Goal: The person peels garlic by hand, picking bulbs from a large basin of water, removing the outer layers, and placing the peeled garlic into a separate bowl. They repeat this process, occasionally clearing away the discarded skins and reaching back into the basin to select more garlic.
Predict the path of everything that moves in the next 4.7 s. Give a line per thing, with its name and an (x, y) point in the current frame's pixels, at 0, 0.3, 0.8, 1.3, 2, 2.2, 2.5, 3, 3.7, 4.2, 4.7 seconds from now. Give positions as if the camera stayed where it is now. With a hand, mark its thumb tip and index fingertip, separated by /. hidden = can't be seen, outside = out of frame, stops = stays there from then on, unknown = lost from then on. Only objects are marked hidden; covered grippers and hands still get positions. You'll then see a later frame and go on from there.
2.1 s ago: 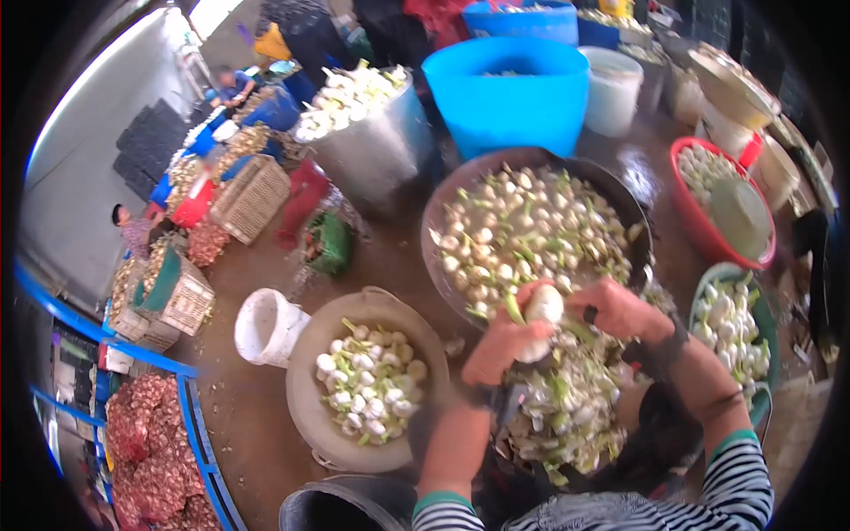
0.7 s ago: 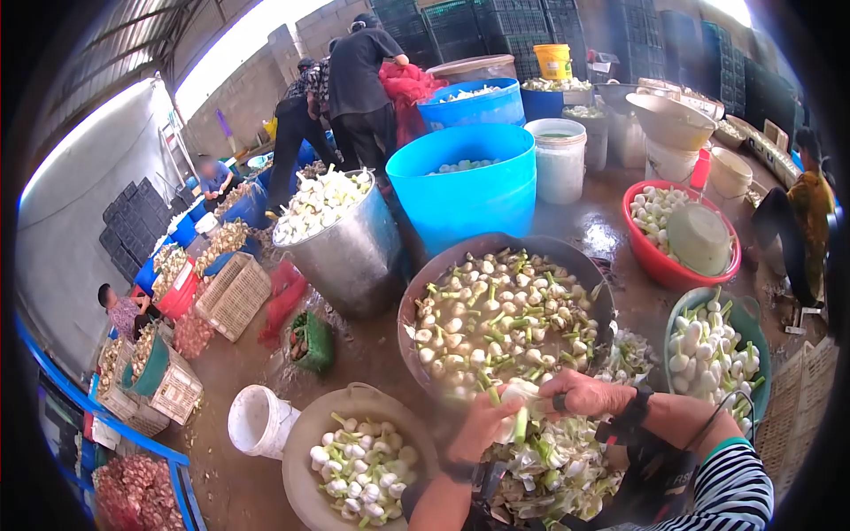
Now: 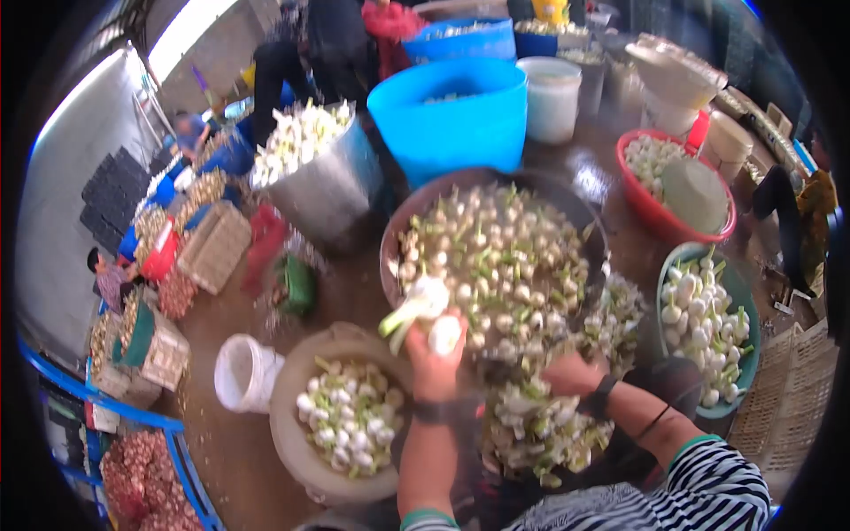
large garlic bulb with long green stem: (425, 297) (446, 290) (474, 291) (451, 297) (469, 296) (421, 298) (403, 306) (380, 327) hidden hidden hidden
small peeled white garlic bulb: (444, 335) (463, 326) (484, 335) (461, 340) (477, 338) (439, 333) (427, 332) (398, 359) hidden hidden hidden
left hand: (406, 313)/(429, 297) (456, 302)/(459, 289) (474, 302)/(470, 282) (427, 307)/(454, 287) (455, 297)/(471, 285) (395, 310)/(433, 288) (378, 314)/(412, 292) (377, 330)/(379, 319) (335, 406)/(334, 403) (516, 327)/(516, 322) (514, 319)/(516, 313)
right hand: (556, 387)/(554, 379) (503, 311)/(477, 280) (503, 305)/(488, 280) (540, 312)/(532, 308) (494, 307)/(489, 304) (532, 312)/(526, 318) (524, 378)/(516, 376) (469, 323)/(455, 315) (656, 284)/(651, 279) (521, 268)/(514, 259) (487, 274)/(485, 270)

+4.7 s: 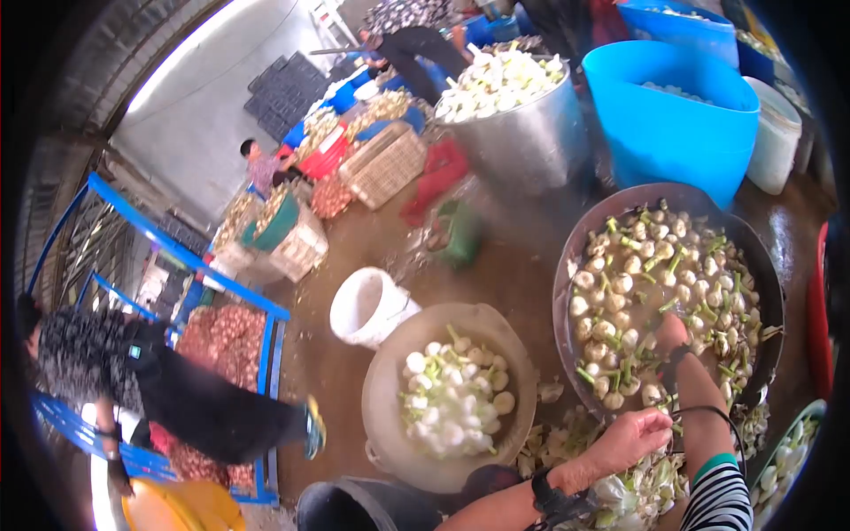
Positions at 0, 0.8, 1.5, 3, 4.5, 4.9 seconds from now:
garlic bulb with green stem: hidden (657, 412) (655, 443) (649, 435) (624, 410) (694, 439)
left hand: (665, 435)/(670, 425) (667, 433)/(657, 387) (649, 439)/(667, 414) (652, 416)/(655, 399) (614, 388)/(641, 387) (672, 442)/(680, 432)
right hand: (661, 326)/(661, 319) (701, 399)/(694, 379) (686, 435)/(682, 416) (682, 438)/(683, 426) (626, 515)/(637, 501) (699, 464)/(705, 437)

